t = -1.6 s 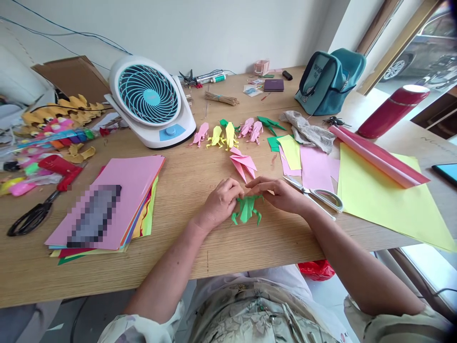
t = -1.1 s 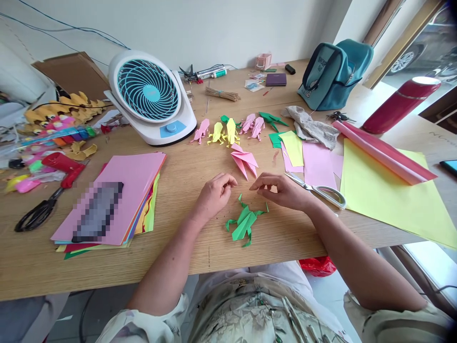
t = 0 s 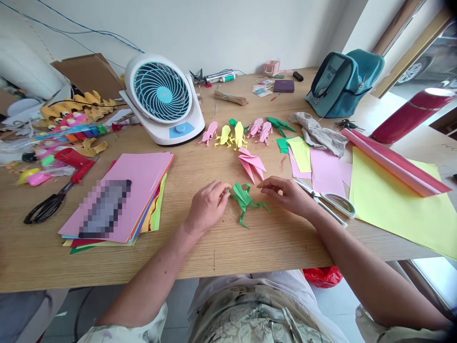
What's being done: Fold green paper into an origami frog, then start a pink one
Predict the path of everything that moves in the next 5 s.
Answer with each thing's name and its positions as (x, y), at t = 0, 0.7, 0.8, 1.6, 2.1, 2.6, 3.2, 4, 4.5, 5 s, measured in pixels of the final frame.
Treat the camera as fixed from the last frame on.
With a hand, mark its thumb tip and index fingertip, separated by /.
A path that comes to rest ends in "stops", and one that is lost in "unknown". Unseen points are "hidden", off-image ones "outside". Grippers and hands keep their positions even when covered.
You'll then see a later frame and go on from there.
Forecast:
green origami frog: (243, 200) (239, 194) (240, 195) (224, 181) (225, 180) (221, 168) (216, 165) stops
pink partly folded origami paper: (251, 165) (251, 165) (251, 165) (261, 166) (262, 163) (257, 167) (242, 164) (226, 170) (238, 179) (244, 188)
left hand: (227, 194)/(232, 190) (238, 208)/(232, 201) (239, 208)/(232, 200) (221, 189)/(218, 188) (224, 188)/(217, 183) (226, 176)/(218, 172) (220, 161)/(229, 159) (226, 168)/(237, 160) (240, 177)/(250, 178) (247, 184)/(259, 192)
right hand: (263, 191)/(257, 190) (251, 199)/(246, 195) (255, 192)/(250, 189) (271, 159)/(265, 160) (275, 157)/(274, 156) (271, 161)/(268, 161) (266, 164)/(262, 161) (240, 199)/(226, 191) (252, 179)/(248, 174) (249, 179)/(252, 185)

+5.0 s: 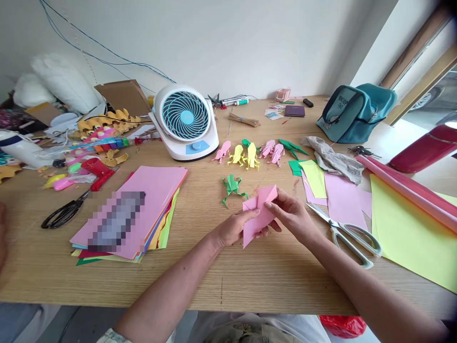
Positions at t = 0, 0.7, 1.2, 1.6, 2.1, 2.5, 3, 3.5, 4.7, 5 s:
pink partly folded origami paper: (258, 212) (260, 215) (260, 221) (253, 205) (255, 209) (258, 205) (262, 217) (268, 236) (281, 249) (278, 243)
left hand: (263, 208)/(274, 217) (240, 192)/(279, 216) (262, 216)/(273, 221) (259, 204)/(250, 196) (246, 194)/(252, 190) (248, 202)/(254, 189) (255, 207)/(257, 205) (268, 220)/(261, 220) (262, 239)/(269, 239) (275, 236)/(284, 235)
right hand: (266, 203)/(267, 209) (267, 207)/(268, 216) (267, 207)/(265, 221) (277, 194)/(265, 200) (268, 201)/(269, 193) (272, 197)/(270, 198) (267, 211)/(261, 198) (266, 219)/(262, 220) (294, 257)/(279, 232) (296, 246)/(286, 236)

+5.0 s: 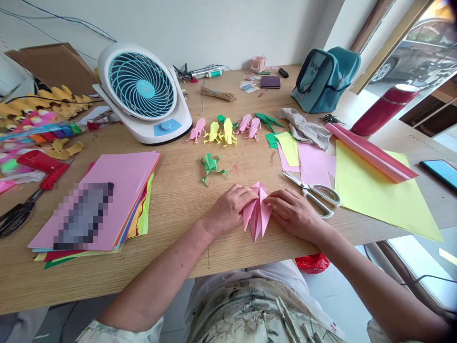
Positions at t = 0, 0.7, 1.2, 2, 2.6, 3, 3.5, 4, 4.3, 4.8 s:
pink partly folded origami paper: (256, 211) (255, 213) (255, 208) (252, 211) (248, 211) (250, 207) (247, 209) (245, 207) stops
left hand: (253, 204)/(261, 202) (249, 206)/(258, 202) (244, 202)/(248, 191) (266, 267)/(280, 253) (266, 253)/(266, 236) (267, 252)/(264, 239) (265, 250)/(265, 234) (271, 241)/(263, 215) (271, 241)/(260, 211) (271, 240)/(260, 212)
right hand: (272, 210)/(263, 203) (267, 206)/(263, 209) (268, 199)/(270, 201) (264, 205)/(259, 205) (262, 208)/(255, 208) (252, 193)/(251, 194) (247, 195)/(247, 190) (246, 194)/(245, 183) stops

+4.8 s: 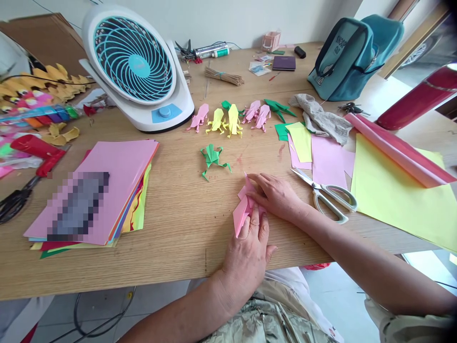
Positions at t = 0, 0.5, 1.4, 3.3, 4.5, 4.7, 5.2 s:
pink partly folded origami paper: (246, 205) (249, 202) (245, 202) (244, 204) (251, 214) stops
left hand: (274, 243)/(264, 213) (273, 244)/(264, 213) (271, 243)/(261, 212) (259, 233)/(262, 212) (240, 207)/(242, 214) (240, 203)/(237, 211) (241, 203)/(237, 202)
right hand: (248, 193)/(249, 179) (272, 192)/(260, 181) (269, 227)/(257, 206) (239, 229)/(230, 221) (254, 212)/(249, 207) (256, 211)/(252, 203) (257, 212)/(253, 207)

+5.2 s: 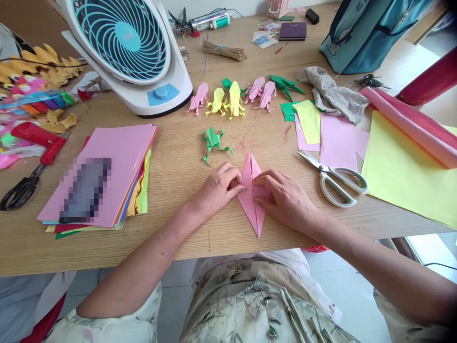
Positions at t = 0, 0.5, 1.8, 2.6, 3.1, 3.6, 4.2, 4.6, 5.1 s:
left hand: (243, 187)/(239, 186) (239, 197)/(252, 190) (240, 224)/(252, 191) (257, 221)/(264, 180) (264, 195)/(264, 166) (257, 179)/(261, 158) stops
right hand: (260, 195)/(255, 190) (258, 197)/(252, 187) (261, 209)/(249, 194) (260, 209)/(255, 199) (260, 210)/(254, 199) (266, 204)/(256, 189) (261, 221)/(253, 192) (269, 275)/(252, 234) (256, 236)/(239, 212)

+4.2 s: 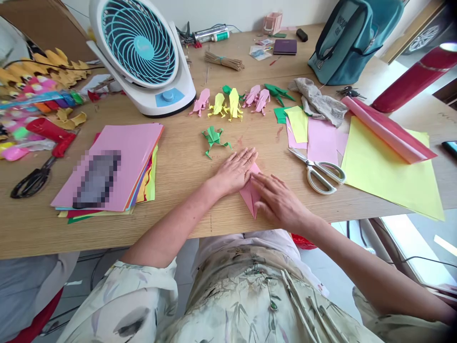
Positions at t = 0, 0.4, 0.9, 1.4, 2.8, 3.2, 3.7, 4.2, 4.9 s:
pink partly folded origami paper: (251, 189) (254, 185) (253, 180) (254, 183) (254, 192) (254, 191) (240, 192) (246, 170) (240, 159)
left hand: (251, 170)/(257, 154) (252, 170)/(257, 154) (252, 171)/(258, 155) (256, 173)/(264, 158) (263, 182)/(263, 162) (262, 181)/(261, 157) (249, 167)/(254, 144) (235, 149)/(228, 125) (243, 154)/(239, 151)
right hand: (256, 205)/(250, 181) (263, 249)/(249, 214) (252, 216)/(238, 197) (256, 219)/(241, 204) (272, 182)/(265, 169) (261, 173)/(262, 169) (249, 177)/(254, 180) (248, 160)/(253, 162) (242, 152)/(246, 154)

